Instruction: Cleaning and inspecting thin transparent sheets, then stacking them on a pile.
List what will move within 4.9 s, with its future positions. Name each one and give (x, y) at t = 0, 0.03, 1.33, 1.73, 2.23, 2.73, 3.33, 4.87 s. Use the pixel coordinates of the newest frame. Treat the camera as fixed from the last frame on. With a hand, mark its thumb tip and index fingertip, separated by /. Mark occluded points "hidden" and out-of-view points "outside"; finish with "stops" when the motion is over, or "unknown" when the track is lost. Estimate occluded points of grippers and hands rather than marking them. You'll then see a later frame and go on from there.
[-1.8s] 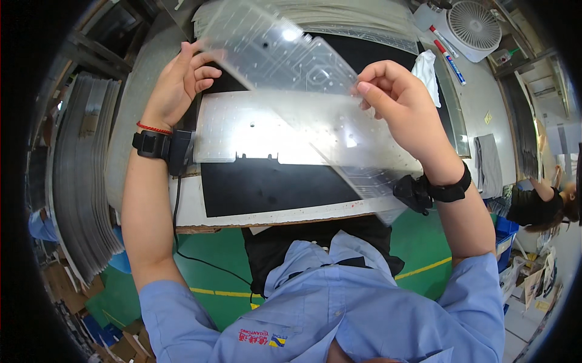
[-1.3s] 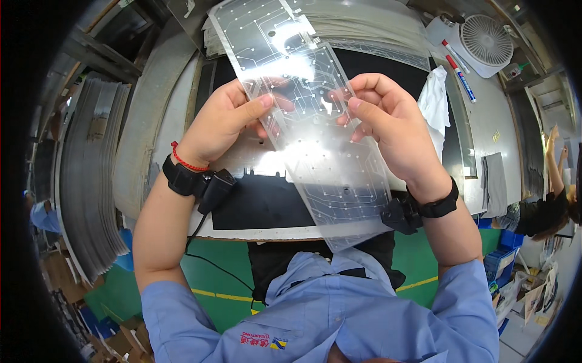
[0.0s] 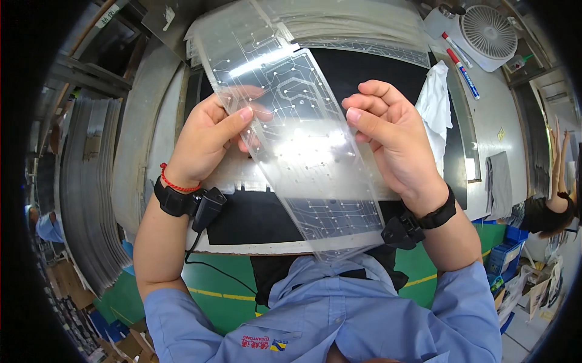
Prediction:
transparent circuit sheet: (296, 132) (295, 131) (309, 141) (314, 136) (309, 14) (307, 18) hidden hidden
transparent circuit sheet: hidden hidden hidden hidden (324, 156) (324, 156) (332, 155) (331, 147)
left hand: (248, 110)/(258, 92) (248, 110)/(258, 92) (215, 93)/(232, 91) (201, 88)/(210, 93) (167, 67)/(182, 57) (182, 72)/(195, 62) (252, 108)/(260, 87) (304, 119)/(307, 100)
right hand: (356, 113)/(357, 89) (357, 112)/(357, 89) (393, 203)/(386, 178) (424, 139)/(436, 116) (480, 135)/(497, 113) (426, 166)/(433, 134) (440, 132)/(436, 130) unknown

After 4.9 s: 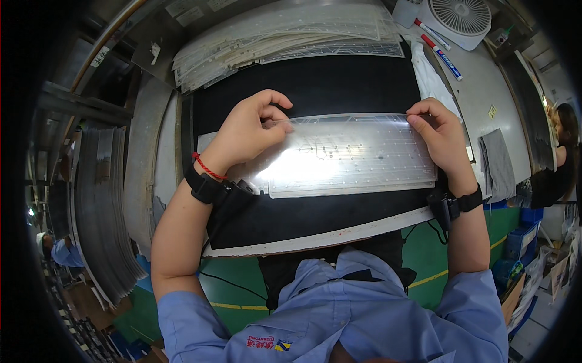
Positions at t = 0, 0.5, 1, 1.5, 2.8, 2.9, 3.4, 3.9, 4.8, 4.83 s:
transparent circuit sheet: (320, 150) (318, 147) (315, 148) (315, 148) (313, 135) (312, 133) (311, 123) (324, 116) (333, 121) (334, 121)
left hand: (284, 127)/(286, 109) (279, 113)/(283, 107) (292, 134)/(296, 111) (282, 116)/(292, 107) (194, 87)/(208, 87) (193, 87)/(209, 89) (207, 97)/(222, 92) (310, 190)/(323, 169) (309, 206)/(324, 192) (309, 205)/(324, 192)

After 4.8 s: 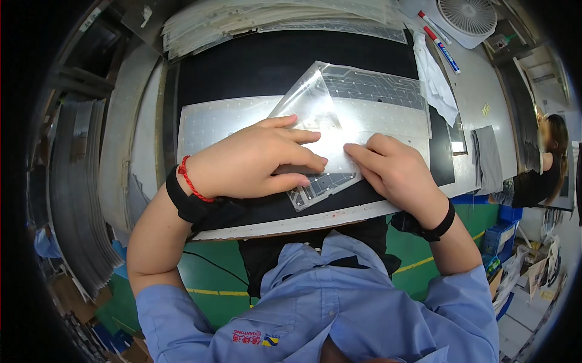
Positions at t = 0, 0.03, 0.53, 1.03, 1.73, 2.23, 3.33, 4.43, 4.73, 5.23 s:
transparent circuit sheet: (329, 98) (329, 98) (330, 98) (330, 98) (331, 99) (329, 98) (328, 98) (328, 99) (326, 99) (310, 75)
left hand: (302, 184)/(318, 170) (302, 184)/(318, 170) (301, 185)/(318, 169) (302, 184)/(318, 170) (302, 185)/(319, 169) (302, 182)/(318, 169) (301, 183)/(317, 171) (297, 184)/(313, 174) (291, 160)/(306, 153) (190, 58)/(208, 65)
right hand: (365, 168)/(354, 152) (365, 168)/(354, 152) (365, 168)/(355, 153) (365, 168)/(357, 153) (363, 168)/(356, 152) (356, 193)/(359, 176) (351, 176)/(357, 158) (354, 194)/(368, 190) (366, 183)/(373, 180) (421, 149)/(423, 137)

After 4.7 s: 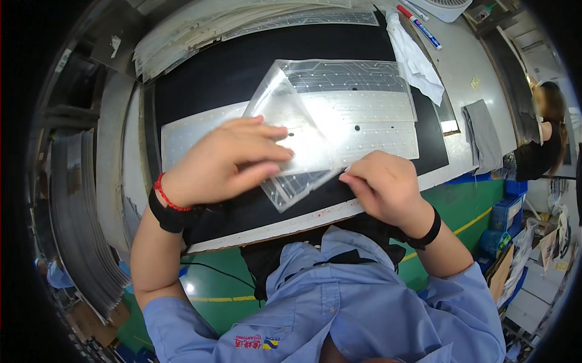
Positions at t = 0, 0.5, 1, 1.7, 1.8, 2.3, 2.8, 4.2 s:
transparent circuit sheet: (298, 96) (282, 74) (274, 59) (254, 9) hidden hidden hidden hidden
transparent circuit sheet: hidden (283, 135) (283, 135) (281, 136) (280, 137) (273, 121) (276, 102) (273, 90)
stack of transparent circuit sheets: (290, 136) (290, 136) (290, 136) (290, 136) (290, 136) (276, 122) stops
left hand: (266, 165)/(281, 156) (160, 79)/(181, 82) (154, 79)/(162, 71) (131, 72)/(142, 61) (135, 72)/(147, 62) (181, 81)/(190, 73) (207, 109)/(211, 85) (245, 146)/(264, 129)
right hand: (349, 178)/(355, 174) (405, 135)/(406, 121) (414, 122)/(415, 91) (404, 125)/(402, 97) (403, 129)/(402, 98) (383, 75)/(376, 59) (390, 39)/(385, 35) (401, 68)/(398, 68)

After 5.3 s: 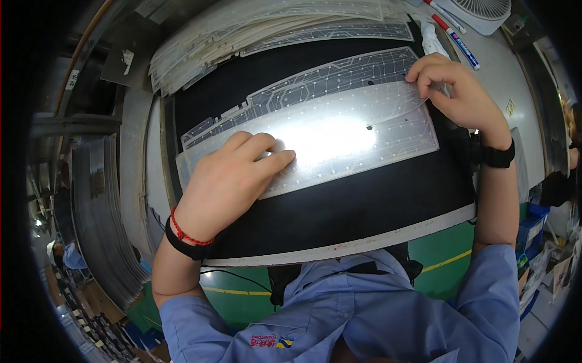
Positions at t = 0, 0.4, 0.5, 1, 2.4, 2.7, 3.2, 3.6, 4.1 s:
left hand: (264, 173)/(288, 156) (266, 172)/(286, 158) (264, 172)/(284, 158) (264, 171)/(284, 157) (290, 220)/(301, 207) (284, 185)/(294, 155) (294, 205)/(299, 190) (298, 197)/(310, 168) (276, 209)/(269, 203)
right hand: (436, 93)/(435, 95) (436, 94)/(433, 96) (436, 93)/(433, 95) (436, 94)/(434, 95) (435, 92)/(433, 94) (434, 92)/(433, 94) (435, 94)/(432, 94) (433, 93)/(432, 94) (430, 78)/(423, 75)

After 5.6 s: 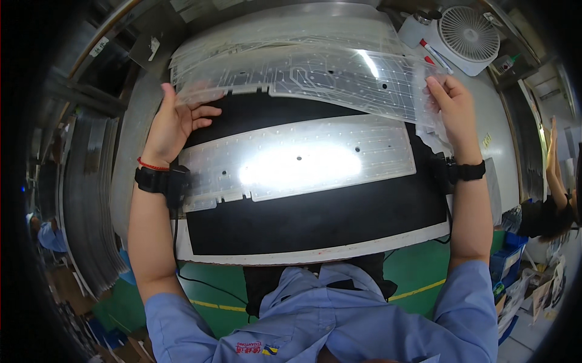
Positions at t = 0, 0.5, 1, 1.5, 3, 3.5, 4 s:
transparent circuit sheet: (311, 73) (314, 79) (292, 38) hidden hidden hidden hidden
transparent circuit sheet: (296, 159) (296, 159) (296, 159) (297, 159) (320, 98) (302, 73) (302, 118)
left hand: (171, 80)/(213, 86) (191, 88)/(201, 88) (166, 77)/(177, 67) (203, 94)/(216, 90) (191, 91)/(209, 95) (184, 93)/(187, 89) (195, 99)/(201, 96)
right hand: (429, 82)/(426, 87) (429, 79)/(422, 74) (411, 97)/(408, 83) (399, 126)/(397, 113) (444, 78)/(435, 73) (456, 97)/(429, 87) (412, 102)/(406, 94)

